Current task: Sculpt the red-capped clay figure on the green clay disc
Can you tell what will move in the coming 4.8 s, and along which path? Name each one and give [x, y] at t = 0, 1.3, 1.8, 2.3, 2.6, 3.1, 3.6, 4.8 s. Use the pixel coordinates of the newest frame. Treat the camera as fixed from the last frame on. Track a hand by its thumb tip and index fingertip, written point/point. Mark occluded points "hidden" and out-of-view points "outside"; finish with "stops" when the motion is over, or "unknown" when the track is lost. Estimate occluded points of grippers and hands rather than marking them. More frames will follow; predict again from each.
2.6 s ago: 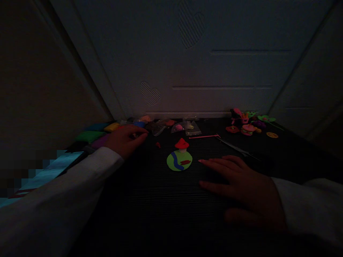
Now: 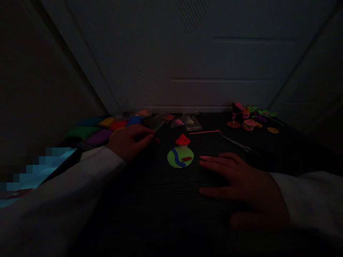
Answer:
right hand: [229, 228]/[201, 194] [216, 183]/[203, 182] [215, 198]/[201, 189] [214, 205]/[201, 191] [213, 205]/[199, 184] [214, 206]/[201, 192] [214, 206]/[199, 187] [221, 201]/[203, 180]

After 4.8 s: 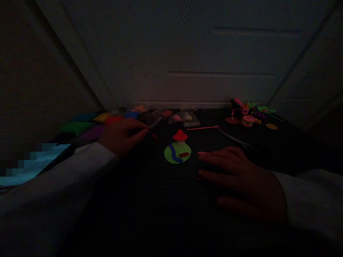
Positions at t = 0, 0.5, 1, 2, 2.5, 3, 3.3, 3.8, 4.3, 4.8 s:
left hand: [148, 131]/[147, 129] [147, 132]/[148, 129] [148, 131]/[148, 129] [146, 130]/[147, 129] [153, 139]/[156, 136] stops
right hand: [218, 196]/[200, 175] [221, 208]/[200, 184] [204, 185]/[201, 180] [218, 220]/[193, 185] [220, 219]/[196, 189] [220, 221]/[195, 192] [216, 221]/[193, 192] [216, 225]/[192, 183] [216, 228]/[192, 189] [216, 226]/[190, 187]

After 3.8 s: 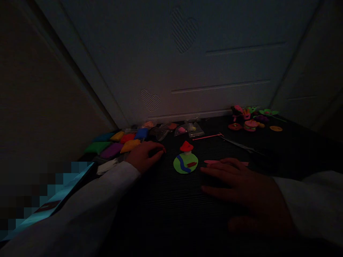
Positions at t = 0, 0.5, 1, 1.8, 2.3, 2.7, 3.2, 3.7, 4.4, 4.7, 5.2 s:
left hand: [163, 153]/[165, 151] [163, 154]/[165, 152] [164, 154]/[165, 151] [164, 154]/[165, 151] [164, 154]/[165, 151] [165, 154]/[166, 151] [165, 150]/[163, 144] [178, 159]/[179, 156] [178, 162]/[180, 158] [178, 163]/[181, 158] [179, 164]/[183, 160]
right hand: [229, 235]/[202, 193] [230, 237]/[202, 198] [230, 236]/[200, 197] [228, 231]/[202, 191] [226, 229]/[202, 191] [228, 234]/[201, 199] [217, 189]/[213, 183] [212, 189]/[207, 191] [211, 188]/[205, 193] [213, 185]/[203, 188] [211, 188]/[203, 191]

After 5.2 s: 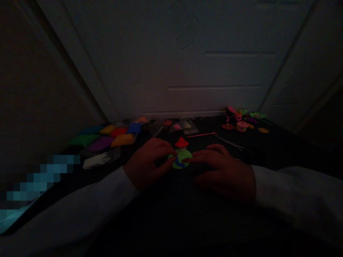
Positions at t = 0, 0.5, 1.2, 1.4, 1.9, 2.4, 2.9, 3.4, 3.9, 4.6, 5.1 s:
left hand: [173, 159]/[177, 155] [175, 161]/[179, 156] [196, 214]/[203, 182] [198, 208]/[202, 185] [193, 193]/[197, 173] [175, 156]/[178, 154] [172, 156]/[175, 155] stops
right hand: [204, 181]/[195, 185] [200, 182]/[196, 185] [213, 195]/[201, 197] [211, 193]/[199, 195] [208, 189]/[200, 189] [209, 183]/[202, 181] [208, 188]/[200, 187] [211, 189]/[202, 189] [214, 192]/[199, 188] [215, 195]/[200, 189] [213, 195]/[199, 189]

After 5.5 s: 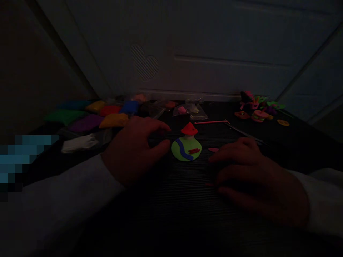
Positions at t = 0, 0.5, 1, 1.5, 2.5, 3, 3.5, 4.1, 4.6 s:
pink plastic clay knife: [231, 152] [231, 152] [231, 152] [231, 152] [231, 152] [232, 158] [230, 167] [229, 173] [228, 177]
thin brown clay strip: [211, 186] [209, 184] hidden hidden [205, 175] [206, 173] hidden hidden hidden
left hand: [173, 142]/[170, 132] [186, 158]/[178, 122] [183, 154]/[178, 124] [183, 157]/[179, 127] [185, 160]/[188, 160] [195, 175]/[199, 172] [201, 173]/[201, 175] [206, 171]/[203, 172] [205, 169]/[204, 171]
right hand: [222, 188]/[219, 187] [219, 182]/[213, 185] [203, 152]/[198, 151] [204, 151]/[198, 149] [243, 147]/[237, 141] [233, 160]/[229, 158] [233, 168]/[223, 167] [235, 184]/[219, 176] [238, 188]/[217, 177]

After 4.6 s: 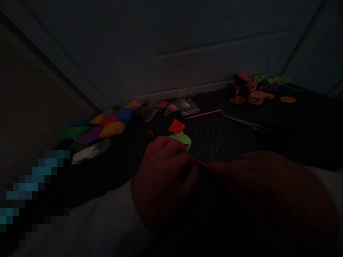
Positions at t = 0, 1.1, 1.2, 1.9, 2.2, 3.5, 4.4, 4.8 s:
pink plastic clay knife: [215, 170] [223, 143] [222, 145] [219, 149] [219, 149] [217, 165] [221, 141] [218, 150]
left hand: [194, 164]/[196, 166] [190, 171]/[190, 167] [188, 172]/[191, 165] [191, 164]/[191, 163] [205, 169]/[197, 164] [195, 164]/[194, 165] [195, 165]/[200, 165] [171, 148]/[174, 146]
right hand: [229, 179]/[207, 170] [233, 153]/[215, 143] [232, 154]/[214, 145] [230, 157]/[210, 148] [231, 158]/[210, 148] [230, 176]/[214, 165] [234, 146]/[222, 143] [236, 158]/[214, 151]

